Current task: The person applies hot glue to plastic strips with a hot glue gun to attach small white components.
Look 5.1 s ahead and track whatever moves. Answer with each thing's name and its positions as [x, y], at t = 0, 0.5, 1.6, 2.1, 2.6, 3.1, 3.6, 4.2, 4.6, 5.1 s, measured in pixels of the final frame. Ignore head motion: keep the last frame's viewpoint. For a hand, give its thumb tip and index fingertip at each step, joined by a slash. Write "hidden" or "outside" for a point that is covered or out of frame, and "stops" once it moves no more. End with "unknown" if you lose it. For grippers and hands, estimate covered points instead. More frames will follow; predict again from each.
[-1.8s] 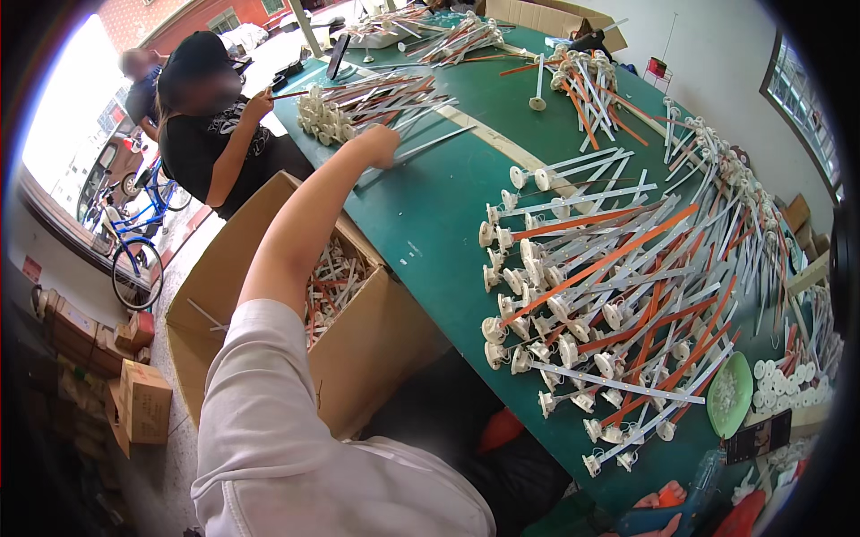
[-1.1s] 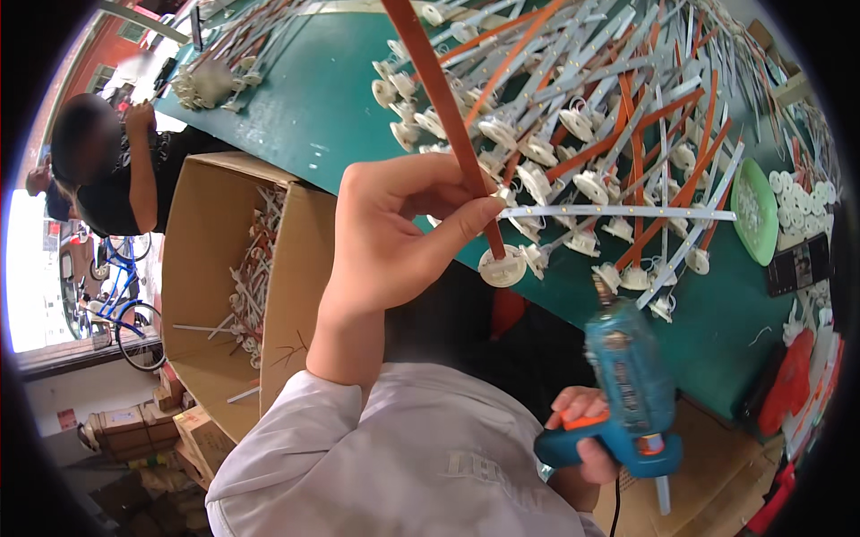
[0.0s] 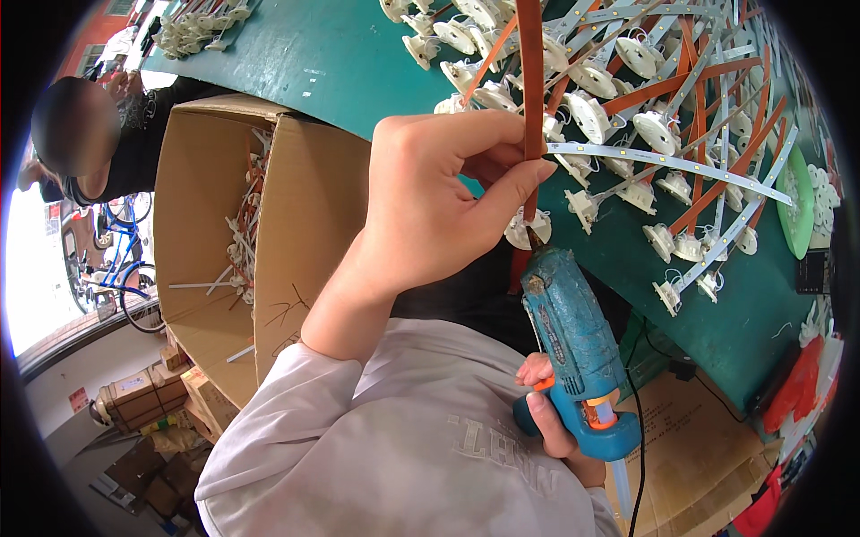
orange-backed LED strip with white base: [533, 87] [537, 88] [544, 87] [539, 88] [517, 89] [530, 87] [548, 92] [570, 95] stops
left hand: [539, 169]/[538, 147] [540, 170]/[541, 149] [539, 176]/[541, 156] [528, 186]/[535, 173] [506, 218]/[515, 209] [500, 208]/[526, 182] [531, 167]/[557, 135] [539, 167]/[566, 143] [537, 171]/[563, 154] [536, 171]/[559, 152]
right hand: [531, 395]/[543, 373] [535, 392]/[546, 371] [528, 405]/[537, 372] [535, 390]/[551, 359] [540, 392]/[555, 360] [534, 397]/[546, 364] [532, 400]/[543, 359] [536, 395]/[552, 362] [528, 389]/[540, 367] [523, 391]/[538, 369]

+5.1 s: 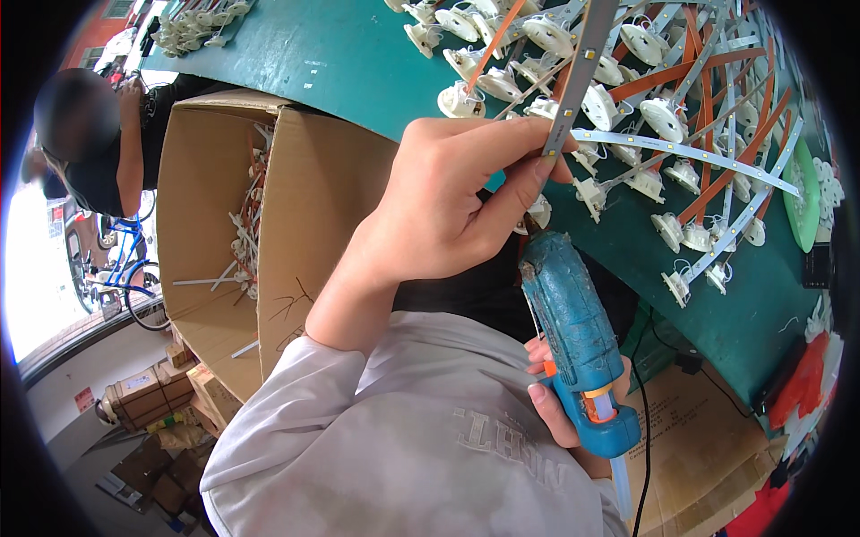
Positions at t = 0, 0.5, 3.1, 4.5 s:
teal hot glue gun: [574, 329] [555, 335] [574, 333] [571, 329]
orange-backed LED strip with white base: [579, 81] [557, 82] [568, 92] [577, 97]
left hand: [542, 158]/[565, 139] [536, 164]/[561, 142] [531, 176]/[558, 159] [528, 185]/[543, 184]
right hand: [530, 383]/[545, 361] [520, 385]/[553, 337] [533, 382]/[558, 378] [530, 378]/[557, 373]

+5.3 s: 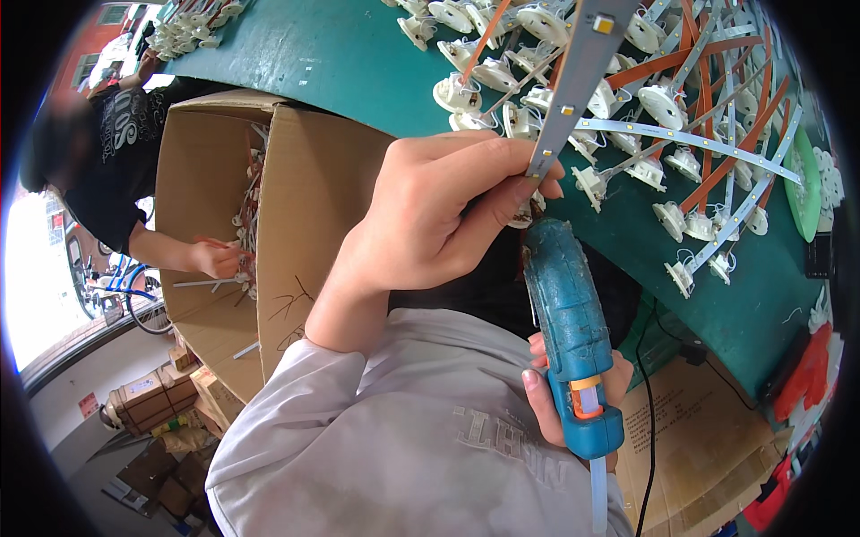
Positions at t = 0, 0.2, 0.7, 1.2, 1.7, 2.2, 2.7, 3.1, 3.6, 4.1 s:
teal hot glue gun: [570, 320] [572, 324] [564, 327] [574, 324] [571, 314] [561, 331] [785, 366] [779, 317] stops
orange-backed LED strip with white base: [578, 83] [574, 84] [563, 85] [564, 81] [526, 58] [501, 37] hidden hidden outside outside
left hand: [524, 179]/[540, 174] [525, 177]/[542, 173] [526, 173]/[545, 166] [523, 174]/[535, 170] [522, 173]/[541, 165] [520, 159]/[541, 149] [352, 7]/outside outside unknown
right hand: [528, 371]/[558, 365] [532, 372]/[559, 366] [528, 379]/[556, 367] [533, 374]/[560, 369] [531, 367]/[559, 356] [542, 387]/[555, 362] [742, 406]/[756, 379] [768, 342]/[769, 314] stops

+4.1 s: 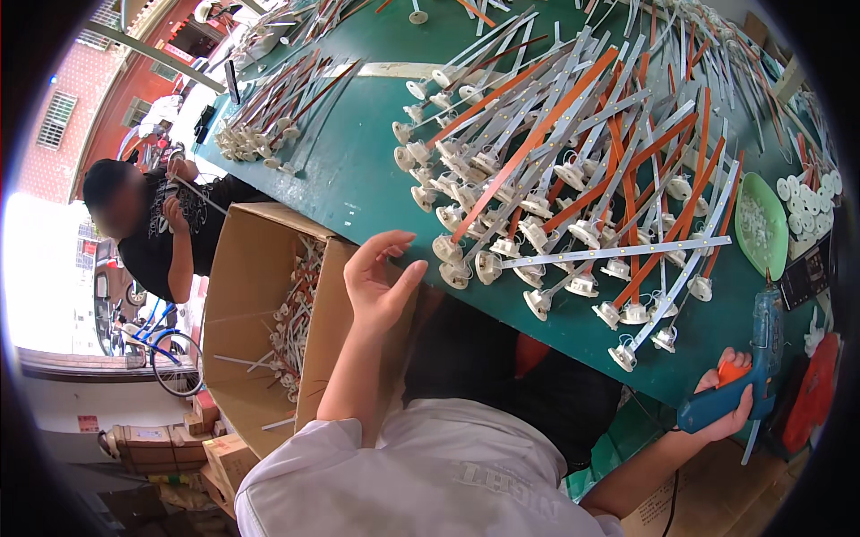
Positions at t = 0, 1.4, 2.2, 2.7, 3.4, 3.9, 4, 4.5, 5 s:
orange-backed LED strip with white base: [536, 136] [530, 130] [550, 150] [549, 159] [541, 91] [550, 87] stops
left hand: [425, 262]/[410, 236] [443, 265]/[441, 236] [447, 262]/[435, 233] [447, 261]/[436, 238] [497, 158]/[478, 139] [467, 202]/[439, 172] [447, 256]/[415, 222] [464, 293]/[448, 260] [448, 275]/[430, 245]

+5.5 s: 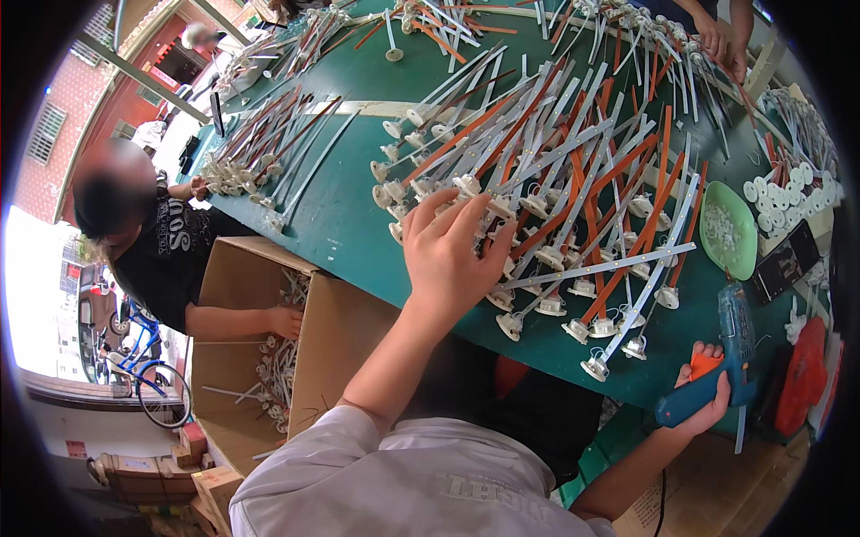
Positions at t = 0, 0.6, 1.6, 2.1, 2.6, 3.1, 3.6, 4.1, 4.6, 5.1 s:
teal hot glue gun: [732, 356] [733, 354] [727, 355] [727, 355] [728, 351] [729, 347] [730, 349] [731, 348] [618, 424] [557, 430]
orange-backed LED strip with white base: [316, 166] [316, 166] [320, 137] [271, 126] [430, 338] [471, 364] [470, 355] [459, 348] [462, 286] [458, 273]
left hand: [503, 228]/[489, 198] [478, 219]/[458, 182] [293, 175]/[290, 174] [274, 139]/[267, 122] [439, 322]/[432, 312] [479, 344]/[478, 331] [515, 340]/[522, 329] [515, 338]/[523, 326] [522, 330]/[525, 318] [525, 334]/[528, 322]
right hand: [725, 374]/[719, 349] [725, 372]/[719, 350] [719, 373]/[712, 349] [719, 373]/[714, 348] [720, 371]/[715, 346] [722, 369]/[715, 346] [723, 370]/[717, 348] [721, 371]/[717, 348] [582, 479]/[593, 444] [526, 467]/[535, 451]

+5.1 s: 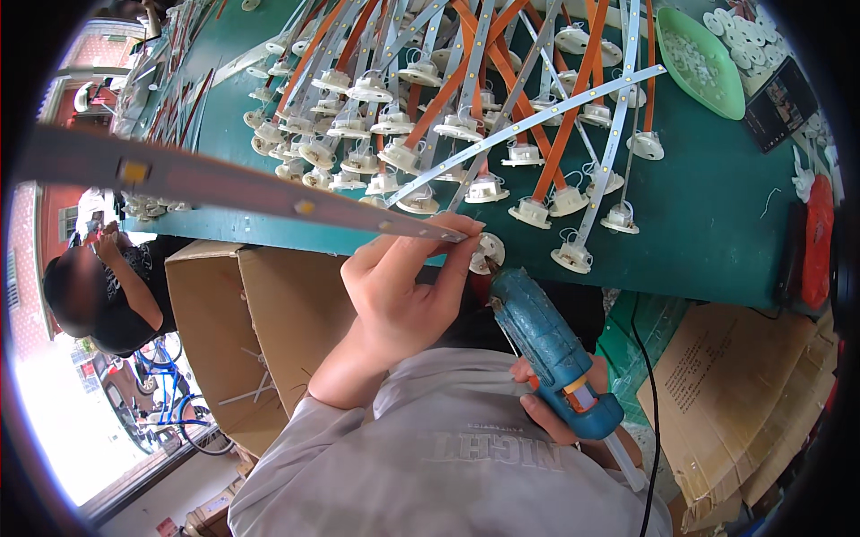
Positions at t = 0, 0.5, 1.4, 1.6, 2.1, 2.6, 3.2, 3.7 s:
teal hot glue gun: [551, 342] [528, 346] [520, 346] [525, 345] [529, 347] [534, 346] [539, 344] [538, 350]
orange-backed LED strip with white base: [289, 204] [292, 363] [333, 335] [283, 346] [279, 299] [297, 366] [292, 310] [299, 357]
left hand: [464, 238]/[459, 222] [481, 246]/[480, 238] [474, 250]/[472, 245] [480, 243]/[482, 237] stops

